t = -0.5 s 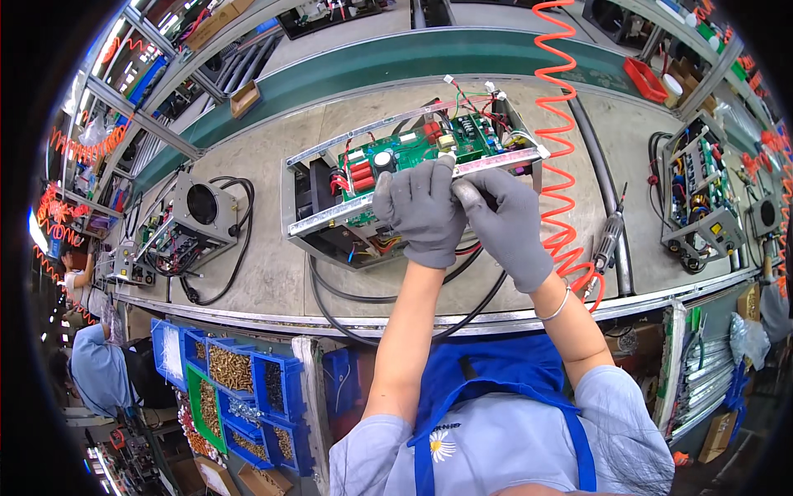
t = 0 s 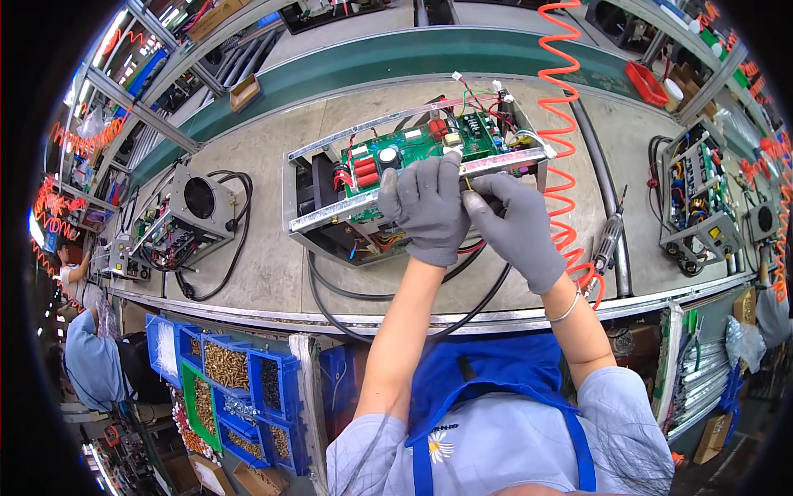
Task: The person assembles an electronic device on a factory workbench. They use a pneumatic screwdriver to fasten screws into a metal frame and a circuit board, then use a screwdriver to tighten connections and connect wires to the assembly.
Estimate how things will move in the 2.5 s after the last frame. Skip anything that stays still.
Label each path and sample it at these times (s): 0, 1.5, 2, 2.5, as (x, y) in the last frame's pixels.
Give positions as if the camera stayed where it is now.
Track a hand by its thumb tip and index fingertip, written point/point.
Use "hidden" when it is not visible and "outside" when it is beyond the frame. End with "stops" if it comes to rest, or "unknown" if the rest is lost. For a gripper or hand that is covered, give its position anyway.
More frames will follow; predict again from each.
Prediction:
right hand: (470, 197)/(474, 192) (470, 187)/(461, 194) (470, 193)/(466, 186) (455, 185)/(457, 179)

